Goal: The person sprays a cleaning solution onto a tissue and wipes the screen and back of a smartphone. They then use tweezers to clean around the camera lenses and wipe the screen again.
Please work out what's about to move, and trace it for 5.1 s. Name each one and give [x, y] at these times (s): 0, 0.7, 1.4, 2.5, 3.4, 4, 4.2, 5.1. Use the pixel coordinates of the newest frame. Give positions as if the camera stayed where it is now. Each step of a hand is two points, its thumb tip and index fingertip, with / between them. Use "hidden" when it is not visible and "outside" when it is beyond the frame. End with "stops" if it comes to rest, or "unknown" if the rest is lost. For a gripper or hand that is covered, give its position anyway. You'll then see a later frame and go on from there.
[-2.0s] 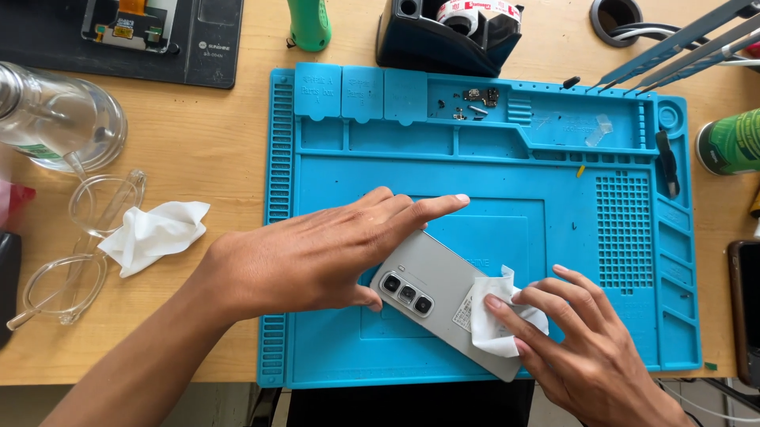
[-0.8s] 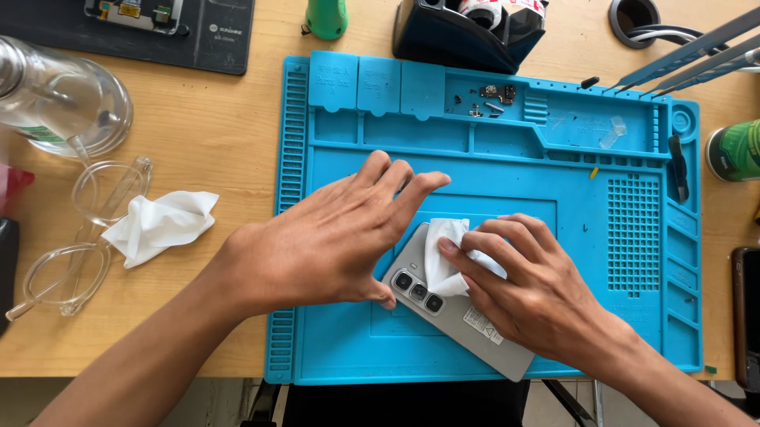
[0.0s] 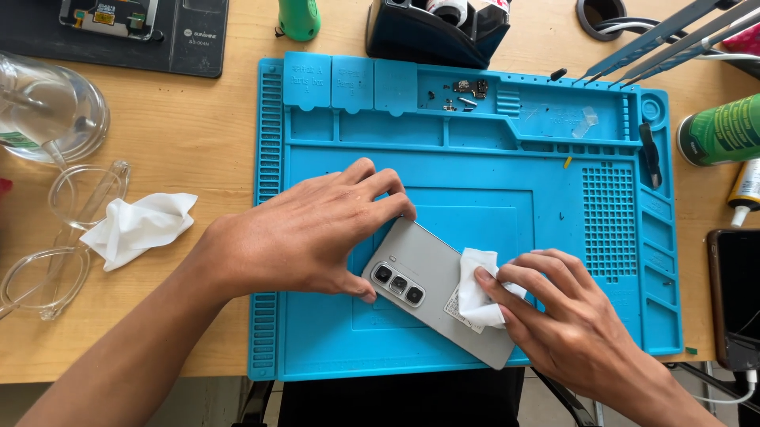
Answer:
white tissue: [482, 291] [437, 255] [436, 256] [423, 244] [493, 293] [484, 305] [484, 301] [412, 259]
left hand: [371, 309]/[399, 230] [372, 310]/[397, 230] [372, 307]/[401, 227] [371, 306]/[407, 210] [370, 305]/[404, 229] [369, 307]/[402, 228] [369, 307]/[401, 229] [374, 307]/[428, 186]
right hand: [498, 306]/[479, 273] [452, 277]/[432, 245] [454, 276]/[437, 246] [438, 264]/[418, 235] [509, 317]/[494, 278] [485, 337]/[479, 297] [475, 350]/[473, 302] [411, 321]/[382, 256]

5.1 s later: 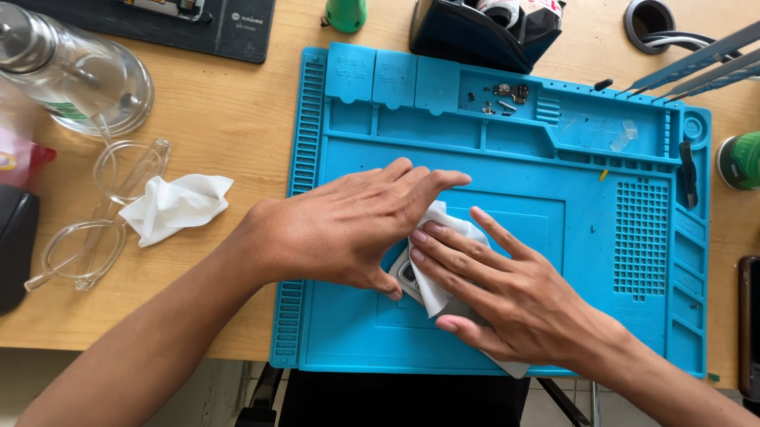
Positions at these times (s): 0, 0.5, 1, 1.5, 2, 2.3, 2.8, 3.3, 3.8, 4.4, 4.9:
silver smartphone: [461, 294] [470, 306] [476, 300] [472, 304] [472, 312] [470, 304] [470, 310] [471, 313] [470, 316] [472, 301] [478, 299]
white tissue: [442, 259] [426, 261] [443, 248] [438, 241] [404, 252] [423, 249] [405, 256] [402, 256] [401, 258] [451, 227] [452, 235]
left hand: [397, 304]/[465, 187] [398, 303]/[473, 173] [400, 312]/[479, 168] [381, 283]/[469, 168] [377, 277]/[464, 165] [364, 275]/[466, 164] [369, 276]/[462, 167] [369, 278]/[462, 166] [371, 278]/[463, 169] [393, 297]/[455, 185] [401, 298]/[427, 229]
right hand: [435, 321]/[412, 254] [437, 296]/[396, 253] [453, 272]/[413, 249] [449, 253]/[407, 248] [412, 300]/[384, 280] [434, 269]/[399, 251] [418, 294]/[390, 277] [414, 291]/[388, 270] [403, 313]/[381, 289] [464, 247]/[455, 234] [449, 230]/[459, 230]

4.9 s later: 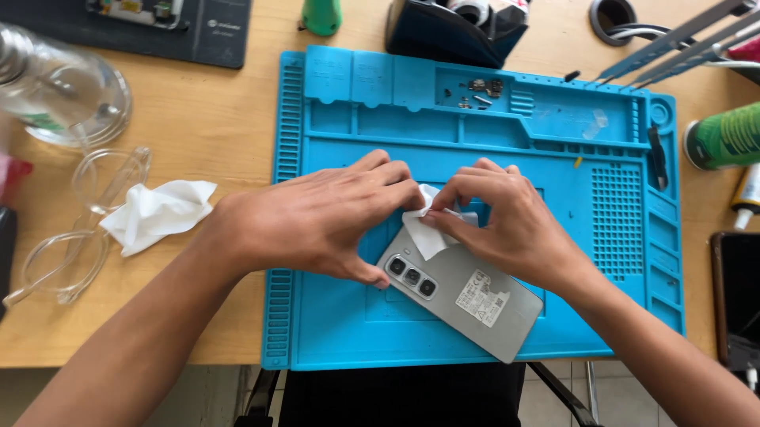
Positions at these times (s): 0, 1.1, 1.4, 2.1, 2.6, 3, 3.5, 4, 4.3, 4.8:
silver smartphone: [461, 286] [456, 281] [454, 292] [454, 292] [454, 292] [454, 292] [454, 292] [454, 292] [453, 293] [607, 300]
white tissue: [432, 225] [538, 286] [656, 302] outside outside outside outside [656, 354] [673, 371] [673, 371]
left hand: [385, 291]/[406, 220] [391, 288]/[421, 216] [410, 196]/[430, 184] outside outside outside outside outside outside [495, 385]/[473, 326]
right hand: [428, 221]/[439, 221] [534, 298]/[541, 298] [663, 320]/[684, 321] [444, 426]/[448, 423] outside/[446, 423] outside outside/[465, 426] [573, 339]/[632, 270] [450, 335]/[489, 264] [639, 337]/[573, 283]

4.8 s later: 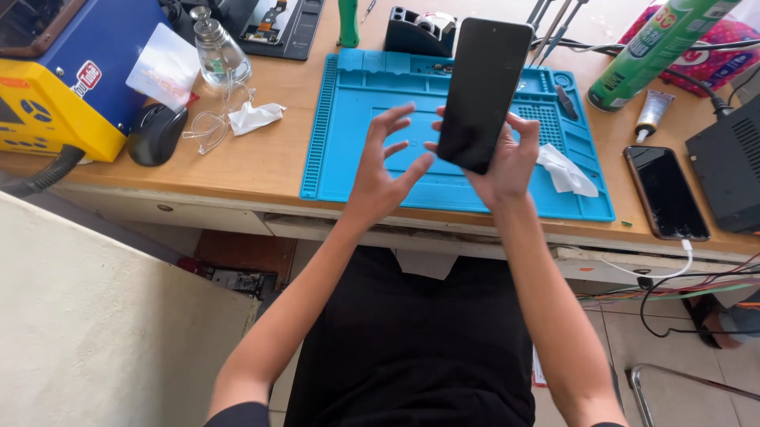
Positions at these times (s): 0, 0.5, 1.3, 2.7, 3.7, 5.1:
silver smartphone: [483, 95] [461, 127] [461, 129] [461, 129] [463, 128] [451, 100]
left hand: [435, 164]/[413, 112] [468, 198]/[428, 88] [470, 207]/[434, 94] [461, 204]/[432, 91] [456, 203]/[432, 94] [431, 79]/[436, 87]
right hand: [507, 116]/[469, 97] [496, 120]/[463, 130] [493, 120]/[467, 138] [492, 120]/[469, 132] [492, 122]/[465, 130] [481, 88]/[464, 82]

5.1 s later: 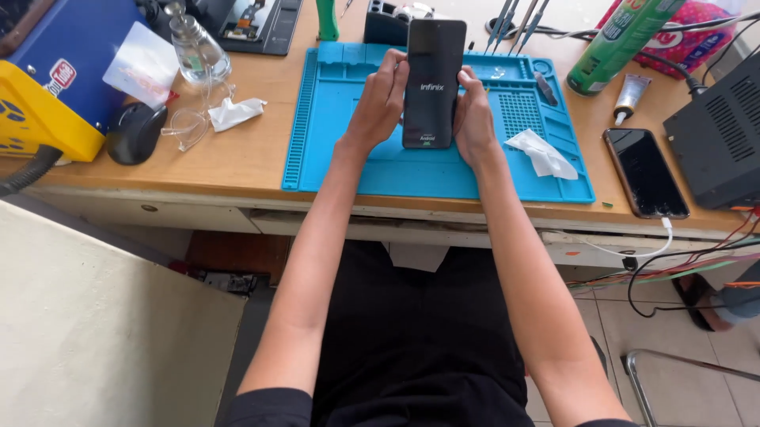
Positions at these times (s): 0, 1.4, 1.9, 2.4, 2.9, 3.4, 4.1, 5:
silver smartphone: [432, 84] [433, 91] [430, 87] [413, 148] [418, 209] [432, 154] [423, 144] [423, 141]
left hand: [410, 62]/[416, 71] [408, 66]/[412, 73] [417, 64]/[412, 62] [410, 135]/[433, 90] [428, 247]/[400, 159] [315, 181]/[299, 170] [311, 98]/[293, 89] [380, 142]/[391, 138]
right hand: [461, 71]/[445, 66] [463, 70]/[434, 77] [459, 66]/[444, 66] [447, 131]/[446, 116] [437, 254]/[445, 173] [445, 190]/[449, 132] [432, 157]/[427, 130] [412, 148]/[408, 141]

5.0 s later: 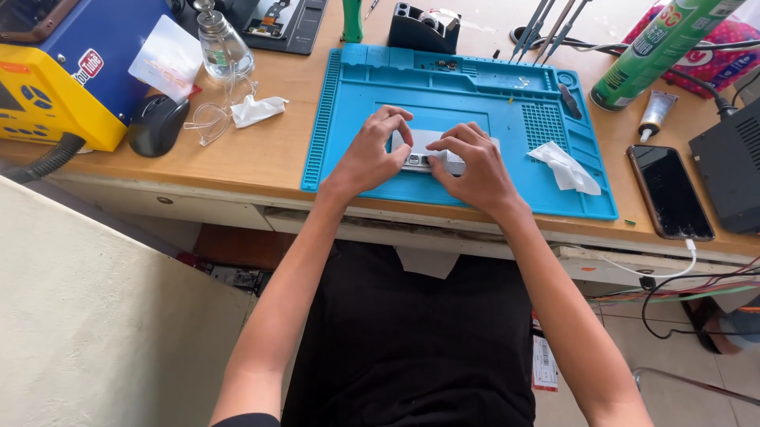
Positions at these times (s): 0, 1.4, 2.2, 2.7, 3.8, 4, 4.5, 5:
metal tweezers: [536, 28] [536, 28] [536, 28] [536, 28] [535, 35] [539, 32] [544, 35] [504, 150]
left hand: [400, 150]/[411, 147] [408, 166]/[412, 152] [414, 165]/[415, 161] [414, 169]/[416, 162] [415, 169]/[416, 166] [415, 169]/[416, 165] [415, 168]/[417, 164] [416, 161]/[418, 158]
right hand: [433, 158]/[429, 151] [418, 159]/[426, 159] [445, 142]/[444, 141] [456, 147]/[458, 151] [508, 44]/[524, 46] [511, 43]/[525, 43] [521, 36]/[529, 35] [449, 148]/[454, 141]

